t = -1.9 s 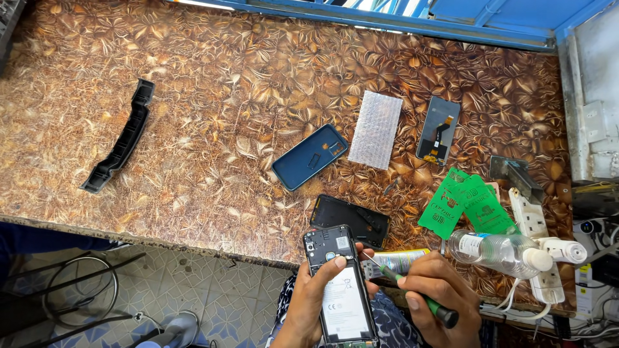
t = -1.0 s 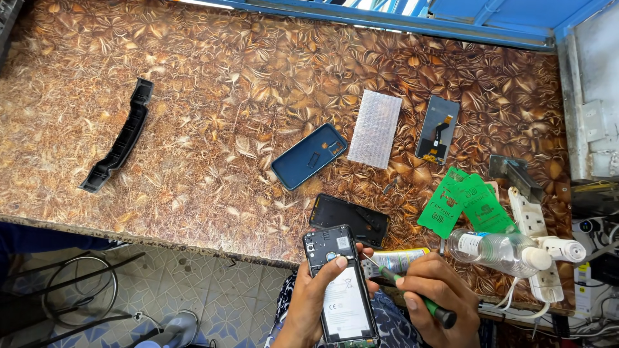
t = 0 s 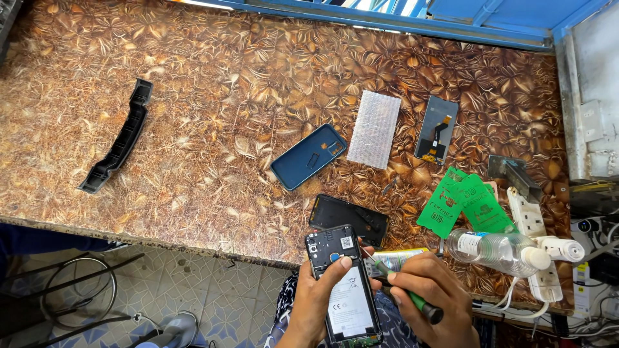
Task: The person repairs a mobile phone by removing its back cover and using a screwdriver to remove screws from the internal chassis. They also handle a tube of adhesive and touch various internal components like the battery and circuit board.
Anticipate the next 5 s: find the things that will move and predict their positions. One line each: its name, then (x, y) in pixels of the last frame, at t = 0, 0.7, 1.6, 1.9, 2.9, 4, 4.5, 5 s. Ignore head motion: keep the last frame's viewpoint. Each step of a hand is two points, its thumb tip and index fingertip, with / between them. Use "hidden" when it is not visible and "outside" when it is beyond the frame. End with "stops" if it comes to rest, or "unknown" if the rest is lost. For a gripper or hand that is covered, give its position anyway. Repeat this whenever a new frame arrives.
opened phone with exposed battery: (343, 287) (340, 283) (328, 275) (328, 276) (323, 277) (293, 271) (296, 267) (307, 278)
green-handled screwdriver: (404, 288) (411, 296) (385, 282) (381, 273) (379, 270) (360, 215) (378, 222) (395, 217)
left hand: (351, 261)/(359, 244) (349, 258)/(356, 249) (338, 253)/(340, 240) (338, 254)/(347, 247) (332, 254)/(338, 244) (279, 245)/(303, 231) (274, 234)/(314, 237) (290, 243)/(326, 247)
right hand: (395, 290)/(391, 279) (411, 302)/(410, 290) (392, 302)/(405, 283) (386, 288)/(405, 281) (379, 281)/(402, 277) (349, 216)/(349, 216) (365, 229)/(377, 217) (386, 217)/(390, 224)

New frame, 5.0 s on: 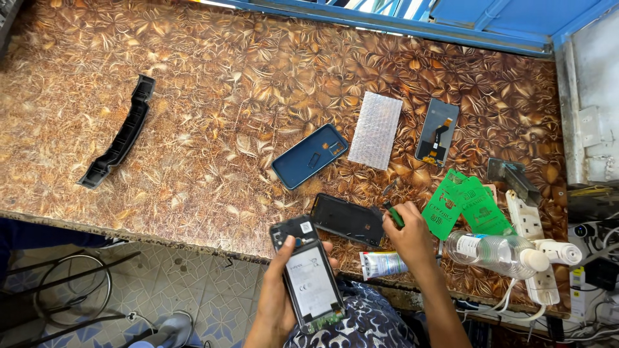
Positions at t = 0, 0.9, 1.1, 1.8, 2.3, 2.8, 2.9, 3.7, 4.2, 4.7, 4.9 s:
opened phone with exposed battery: (308, 275) (332, 271) (330, 263) (323, 252) (322, 249) (322, 249) (321, 249) (327, 251) (326, 252) (326, 251) (326, 246)
green-handled screwdriver: (396, 217) (408, 258) (402, 283) (385, 328) (419, 337) (413, 318) (407, 316) (380, 334) (372, 337) (366, 335) (368, 331)
small black phone bottom cover plate: hidden (374, 254) (361, 281) (336, 315) (373, 286) (370, 287) (367, 288) (339, 305) (339, 304) (339, 301) (344, 295)
left hand: (291, 239)/(326, 244) (319, 264)/(350, 253) (313, 256)/(352, 244) (306, 241)/(348, 232) (306, 237)/(345, 226) (306, 236)/(344, 227) (306, 236)/(345, 227) (312, 238)/(350, 228) (312, 239)/(350, 229) (313, 236)/(350, 228) (320, 242)/(351, 224)
right hand: (387, 216)/(390, 224) (385, 263)/(384, 258) (377, 283)/(370, 279) (364, 320)/(358, 321) (391, 321)/(393, 322) (383, 304)/(386, 294) (378, 304)/(381, 293) (375, 318)/(356, 310) (374, 316)/(349, 308) (358, 313)/(342, 301) (361, 306)/(347, 295)

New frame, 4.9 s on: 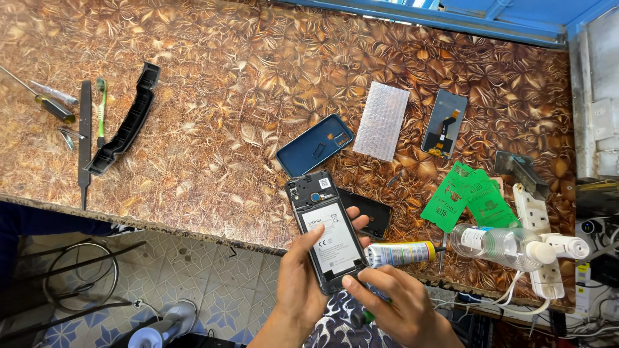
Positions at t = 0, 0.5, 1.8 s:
green-handled screwdriver: (368, 315) (384, 307) (403, 260)
small black phone bottom cover plate: (344, 280) (359, 271) (364, 272)
left hand: (321, 227)/(353, 212) (356, 280)/(344, 205) (363, 278)/(359, 210)
right hand: (361, 291)/(348, 280) (374, 282)/(370, 278) (381, 262)/(383, 254)

